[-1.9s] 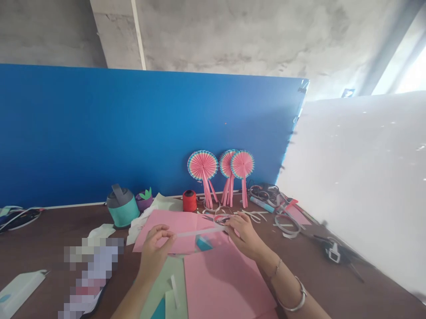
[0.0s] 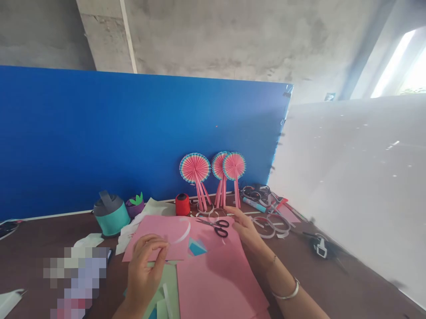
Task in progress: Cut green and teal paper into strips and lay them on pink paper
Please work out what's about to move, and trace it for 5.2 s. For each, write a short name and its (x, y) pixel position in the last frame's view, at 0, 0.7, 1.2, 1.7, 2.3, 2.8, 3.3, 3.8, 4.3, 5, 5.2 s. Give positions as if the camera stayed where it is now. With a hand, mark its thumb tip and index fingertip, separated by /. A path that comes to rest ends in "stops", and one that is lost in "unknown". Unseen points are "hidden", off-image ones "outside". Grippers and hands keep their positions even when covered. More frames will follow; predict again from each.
white double-sided tape strip: (182, 236) (204, 245) (206, 249) (206, 255) (206, 255) (206, 256) (205, 257) (205, 257) (204, 254) (199, 255) (200, 250)
left hand: (164, 247)/(166, 250) (179, 249)/(178, 256) (181, 254)/(182, 260) (179, 259)/(179, 266) (176, 261)/(178, 269) (175, 262)/(177, 270) (175, 263)/(177, 268) (176, 264)/(178, 267) (178, 261)/(183, 262) (186, 259)/(187, 262) (183, 254)/(182, 262)
right hand: (234, 224)/(224, 209) (227, 240)/(235, 248) (232, 242)/(230, 242) (232, 248)/(228, 242) (232, 248)/(227, 242) (232, 248)/(226, 243) (228, 246)/(226, 242) (234, 244)/(232, 242) (229, 239)/(223, 239) (208, 253)/(211, 256) (213, 249)/(215, 252)

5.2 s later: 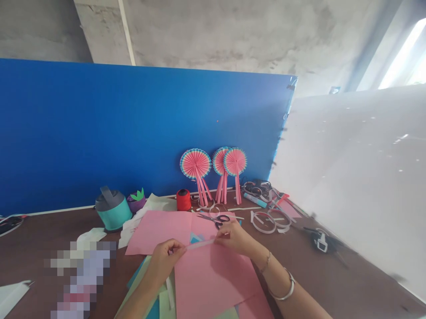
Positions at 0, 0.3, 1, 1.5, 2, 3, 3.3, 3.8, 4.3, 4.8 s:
white double-sided tape strip: (201, 244) (200, 242) (198, 236) (194, 237) (211, 234) (213, 233) (214, 233) (235, 208) (254, 207) (249, 210)
pink paper sheet: (213, 279) (210, 278) (209, 270) (208, 270) (211, 269) (214, 269) (215, 270) (202, 252) (210, 273) (211, 278)
left hand: (185, 247)/(184, 255) (182, 243)/(181, 251) (179, 239)/(170, 253) (184, 240)/(180, 251) (183, 243)/(180, 251) (185, 245)/(184, 255) (186, 246)/(184, 256) (173, 233)/(169, 246) (175, 248)/(177, 243) (177, 254)/(182, 243)
right hand: (214, 242)/(216, 245) (220, 240)/(225, 244) (218, 233)/(221, 236) (209, 228)/(205, 232) (190, 242)/(186, 248) (192, 244)/(187, 250) (192, 245)/(188, 251) (254, 203)/(253, 204) (267, 205)/(267, 202) (238, 204)/(234, 208)

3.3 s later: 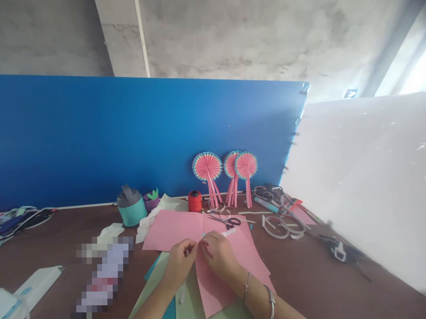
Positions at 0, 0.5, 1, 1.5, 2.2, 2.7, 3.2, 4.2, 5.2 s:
white double-sided tape strip: (226, 234) (246, 211) (266, 211) (261, 214) (253, 219) stops
pink paper sheet: (228, 270) (214, 252) (222, 273) (223, 279) (226, 287) stops
pale green paper strip: (255, 213) (255, 213) (255, 213) (248, 213) (216, 212) (202, 244) (203, 247) (214, 244) (209, 246)
left hand: (199, 245)/(197, 255) (186, 232)/(182, 245) (187, 247)/(189, 243) (189, 253)/(193, 243) (191, 254)/(197, 243) (192, 252)/(193, 252) (197, 243)/(196, 251) (196, 245)/(202, 230) (193, 243)/(192, 249)
right hand: (204, 245)/(200, 251) (265, 207)/(264, 209) (278, 210)/(279, 207) (248, 208)/(244, 212) (226, 218)/(223, 218) (216, 246)/(209, 248) (210, 249)/(203, 251) (226, 247)/(221, 248) (229, 249)/(225, 252)

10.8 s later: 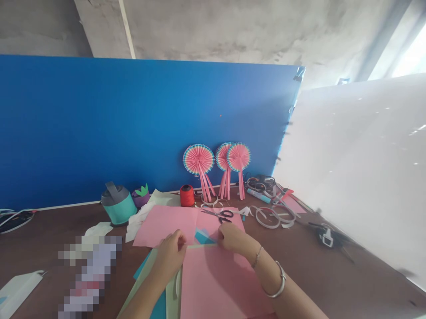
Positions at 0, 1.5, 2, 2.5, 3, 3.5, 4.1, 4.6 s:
pink paper sheet: (217, 282) (209, 281) (206, 286) (201, 276) (194, 270) (186, 273) stops
pale green paper strip: (202, 245) (199, 244) (205, 250) (201, 243) (194, 233) (185, 238) hidden hidden
left hand: (181, 245)/(184, 246) (171, 242)/(176, 245) (202, 260)/(205, 245) (194, 246)/(197, 248) (190, 244)/(196, 248) (191, 243)/(197, 245) (189, 243)/(197, 249) (190, 243)/(195, 248)
right hand: (226, 243)/(221, 242) (230, 249)/(225, 244) (228, 257)/(217, 250) (212, 244)/(208, 245) (207, 235)/(212, 238) (197, 240)/(203, 245) (200, 242)/(197, 247) (199, 243)/(198, 248)

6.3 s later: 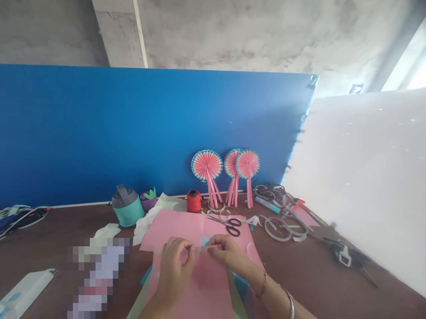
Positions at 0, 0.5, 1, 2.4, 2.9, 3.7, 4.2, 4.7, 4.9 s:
pink paper sheet: (193, 288) (202, 285) (210, 276) (214, 282) (218, 285) stops
pale green paper strip: (198, 249) (202, 251) (203, 238) (205, 252) (212, 257) stops
left hand: (189, 246)/(192, 253) (192, 250)/(193, 258) (187, 241)/(188, 249) (182, 254)/(188, 245) (190, 262)/(190, 265) (196, 259)/(201, 259) stops
right hand: (208, 251)/(209, 254) (212, 253)/(211, 254) (219, 235)/(216, 228) (234, 225)/(228, 226) (240, 219)/(234, 218) (243, 223)/(238, 218) (258, 224)/(256, 216) (264, 222)/(262, 210) (276, 221)/(275, 214)

